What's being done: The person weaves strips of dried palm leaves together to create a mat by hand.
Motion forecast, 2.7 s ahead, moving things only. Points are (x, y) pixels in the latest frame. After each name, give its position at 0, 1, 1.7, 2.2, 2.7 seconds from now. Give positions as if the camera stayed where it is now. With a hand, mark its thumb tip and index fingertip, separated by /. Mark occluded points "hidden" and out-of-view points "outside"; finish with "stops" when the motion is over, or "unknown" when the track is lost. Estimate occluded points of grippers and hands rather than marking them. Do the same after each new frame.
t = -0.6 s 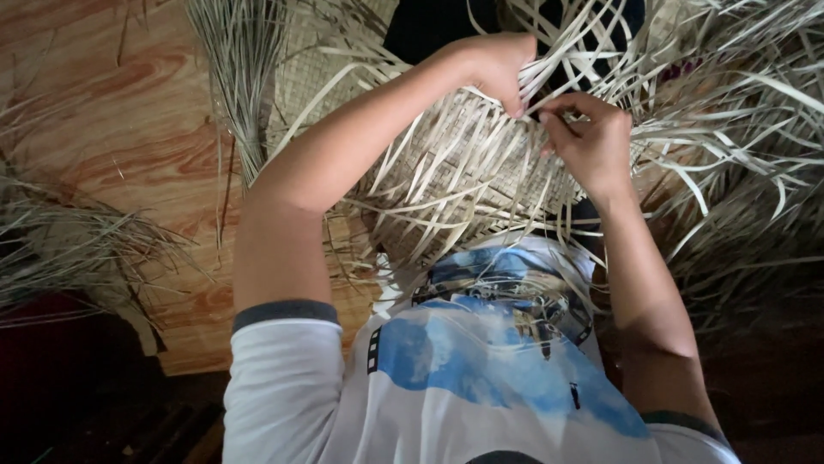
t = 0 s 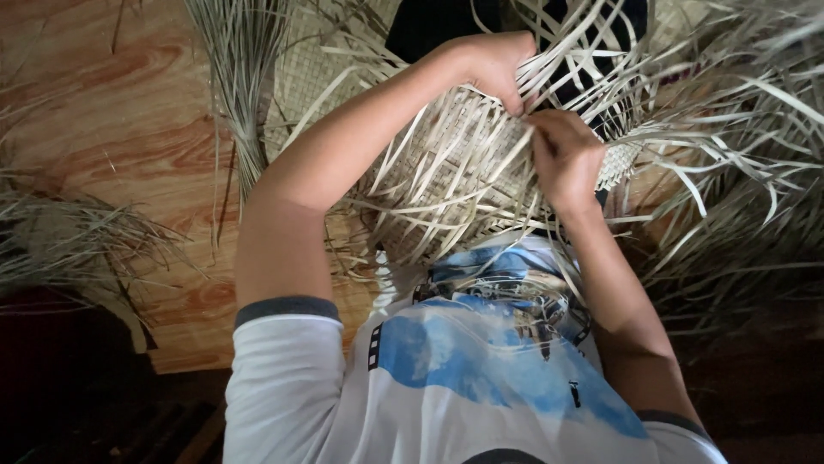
partly woven palm leaf mat: (469, 162) (455, 159) (451, 157) (450, 157) (443, 158)
left hand: (512, 116)/(524, 71) (497, 105)/(510, 79) (489, 109)/(500, 72) (489, 104)/(488, 92) (486, 102)/(482, 64)
right hand: (533, 124)/(530, 118) (509, 118)/(511, 117) (504, 114)/(508, 104) (514, 95)/(512, 102) (497, 108)/(495, 97)

